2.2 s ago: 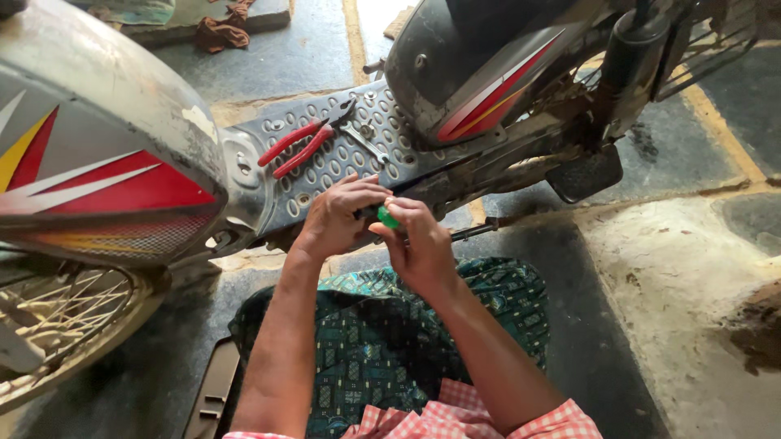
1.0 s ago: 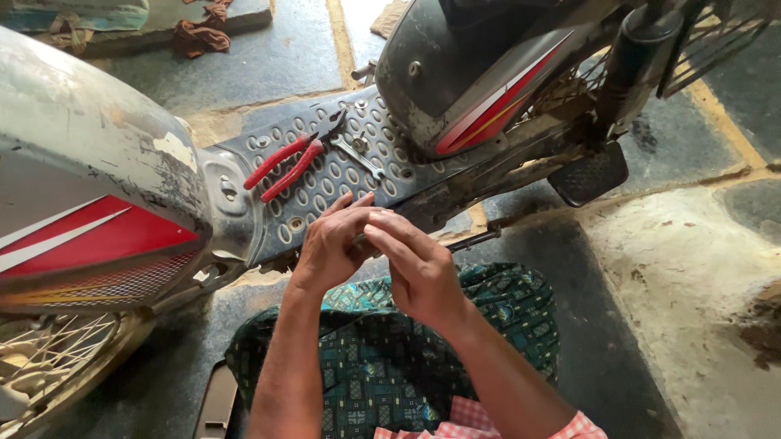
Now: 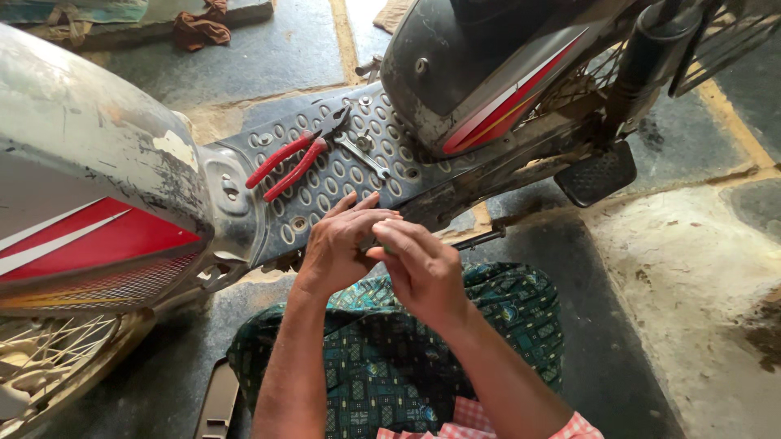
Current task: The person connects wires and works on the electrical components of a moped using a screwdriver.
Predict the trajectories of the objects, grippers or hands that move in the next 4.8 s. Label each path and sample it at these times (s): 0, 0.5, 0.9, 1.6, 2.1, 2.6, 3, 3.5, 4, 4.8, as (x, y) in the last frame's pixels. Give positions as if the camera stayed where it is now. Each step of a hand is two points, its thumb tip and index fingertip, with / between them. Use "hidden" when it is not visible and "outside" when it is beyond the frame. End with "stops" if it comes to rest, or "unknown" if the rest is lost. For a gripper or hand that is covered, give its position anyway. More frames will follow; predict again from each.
green-handled screwdriver: hidden hidden hidden (371, 248) (363, 260) (363, 262) (363, 263) (363, 264) (363, 266) (395, 248)
left hand: (378, 248)/(391, 219) (392, 250)/(388, 217) (384, 246)/(387, 219) (361, 261)/(378, 228) (366, 267)/(371, 233) (368, 266)/(368, 236) (361, 262)/(369, 232) (358, 263)/(375, 240) (358, 263)/(369, 235) (381, 258)/(396, 224)
right hand: (376, 251)/(379, 226) (392, 248)/(381, 233) (379, 251)/(374, 230) (356, 274)/(360, 253) (344, 285)/(350, 256) (332, 282)/(352, 250) (343, 269)/(348, 244) (356, 279)/(335, 256) (358, 276)/(346, 262) (371, 258)/(399, 238)

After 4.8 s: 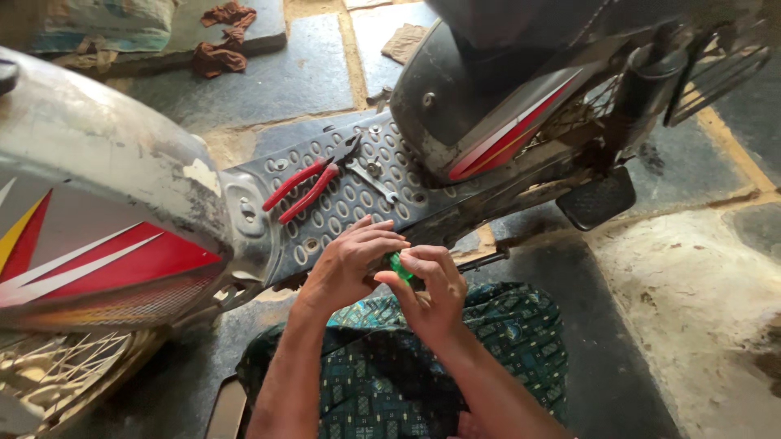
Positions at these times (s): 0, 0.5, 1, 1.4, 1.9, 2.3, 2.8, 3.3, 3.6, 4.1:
green-handled screwdriver: (400, 266) (406, 262) (410, 265) (409, 267) (409, 260) (414, 261) (411, 262) (420, 261) stops
left hand: (386, 275)/(402, 243) (395, 266)/(403, 241) (399, 274)/(400, 242) (401, 269)/(397, 248) (405, 271)/(404, 240) (401, 278)/(406, 241) (412, 274)/(417, 247) (411, 271)/(413, 247) (410, 269)/(414, 245) (414, 276)/(416, 247)
right hand: (378, 276)/(404, 256) (393, 275)/(409, 247) (391, 279)/(422, 263) (386, 295)/(417, 253) (413, 275)/(418, 256) (403, 269)/(431, 264) (419, 248)/(438, 276) (423, 273)/(430, 247) (428, 284)/(416, 250) (414, 266)/(439, 266)

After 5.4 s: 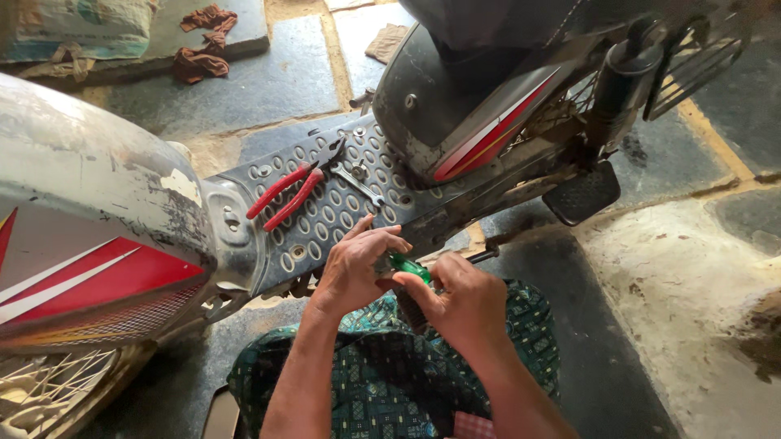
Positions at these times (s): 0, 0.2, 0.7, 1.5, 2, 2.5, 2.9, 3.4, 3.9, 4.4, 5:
right hand: (399, 279)/(437, 284) (400, 268)/(437, 290) (413, 280)/(429, 254) (400, 267)/(422, 267) (410, 258)/(419, 274) (423, 288)/(413, 258) (399, 278)/(421, 274) (400, 258)/(420, 279) (426, 286)/(421, 256) (407, 270)/(428, 261) (398, 264)/(425, 284)

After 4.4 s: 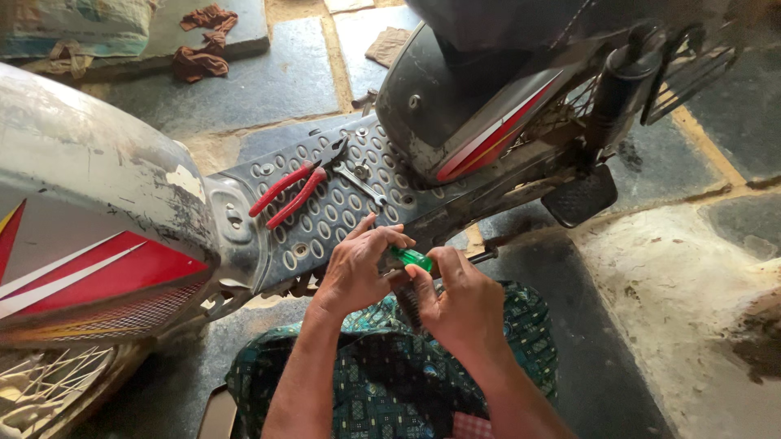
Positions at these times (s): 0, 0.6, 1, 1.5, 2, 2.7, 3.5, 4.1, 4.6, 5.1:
left hand: (409, 273)/(402, 242) (401, 272)/(406, 247) (402, 260)/(407, 247) (395, 263)/(411, 242) (407, 271)/(406, 241) (402, 268)/(407, 250) (406, 276)/(405, 255) (396, 257)/(412, 233) (404, 273)/(418, 238) (426, 279)/(431, 250)
right hand: (411, 268)/(431, 259) (402, 262)/(428, 283) (415, 276)/(433, 272) (426, 286)/(409, 251) (402, 262)/(427, 282) (420, 282)/(423, 250) (408, 269)/(426, 277) (424, 277)/(432, 248) (416, 273)/(432, 270) (426, 257)/(441, 276)

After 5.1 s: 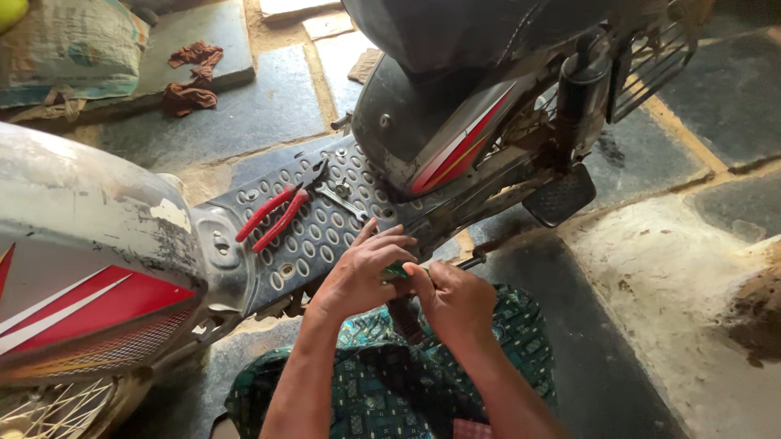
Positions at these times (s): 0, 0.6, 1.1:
left hand: (411, 289)/(413, 260) (400, 273)/(413, 247) (396, 279)/(410, 249)
right hand: (407, 267)/(423, 285) (410, 272)/(424, 249) (415, 280)/(409, 256)

